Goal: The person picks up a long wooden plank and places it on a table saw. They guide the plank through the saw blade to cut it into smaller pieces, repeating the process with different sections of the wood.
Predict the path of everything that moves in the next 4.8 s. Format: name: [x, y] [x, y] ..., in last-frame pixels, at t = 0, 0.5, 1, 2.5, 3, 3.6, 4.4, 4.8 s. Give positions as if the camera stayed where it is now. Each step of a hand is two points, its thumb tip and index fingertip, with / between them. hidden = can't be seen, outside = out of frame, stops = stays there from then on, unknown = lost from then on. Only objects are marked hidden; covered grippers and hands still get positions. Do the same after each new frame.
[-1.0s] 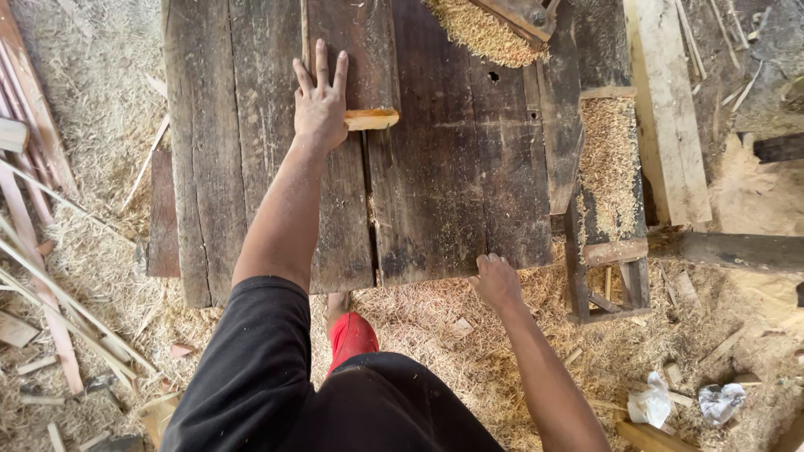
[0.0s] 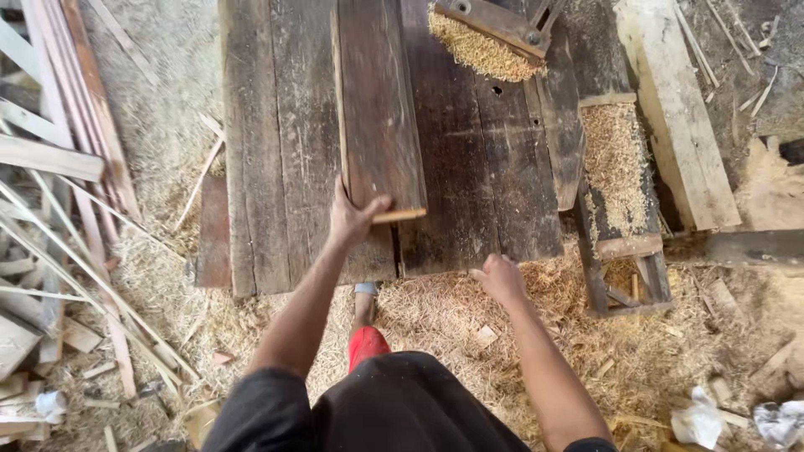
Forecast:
wide dark wooden plank: [377, 100] [427, 293] [438, 234] [389, 304] [392, 253] [391, 248] [389, 233] [388, 221]
left hand: [390, 202]/[337, 174] [459, 430]/[421, 362] [346, 223]/[298, 193] [370, 379]/[369, 365] [375, 326]/[360, 306] [374, 318]/[354, 300] [373, 300]/[348, 286] [372, 284]/[347, 270]
right hand: [468, 273]/[482, 273] [490, 374]/[464, 369] [540, 259]/[547, 257] [409, 420]/[434, 363] [418, 352]/[438, 311] [415, 346]/[435, 302] [414, 329]/[438, 285] [410, 314]/[434, 272]

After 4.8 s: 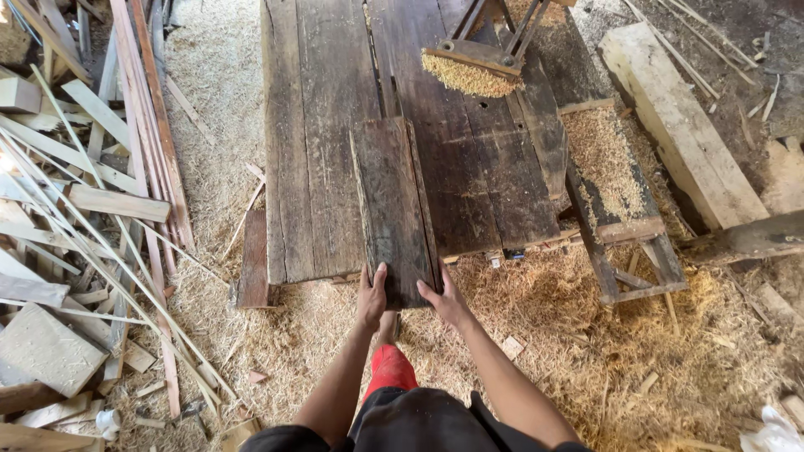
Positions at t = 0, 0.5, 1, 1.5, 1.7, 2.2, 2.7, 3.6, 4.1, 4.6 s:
wide dark wooden plank: [394, 211] [393, 208] [389, 186] [387, 161] [385, 153] [382, 135] [383, 129] [377, 109] [372, 82] [369, 67]
left hand: [383, 264]/[364, 262] [404, 312]/[402, 252] [398, 286]/[397, 229] [398, 262]/[394, 201] [394, 248]/[394, 189] [390, 219]/[389, 162] [388, 196]/[387, 138] [382, 165]/[382, 106] [379, 142]/[377, 86] [377, 137]/[375, 80]
right hand: [416, 285]/[439, 256] [440, 300]/[435, 263] [433, 277]/[429, 241] [435, 281]/[448, 251] [465, 335]/[477, 314] [494, 409]/[509, 398] [495, 410]/[510, 404] [482, 367]/[493, 365] [471, 261]/[481, 261] [436, 137]/[455, 138]

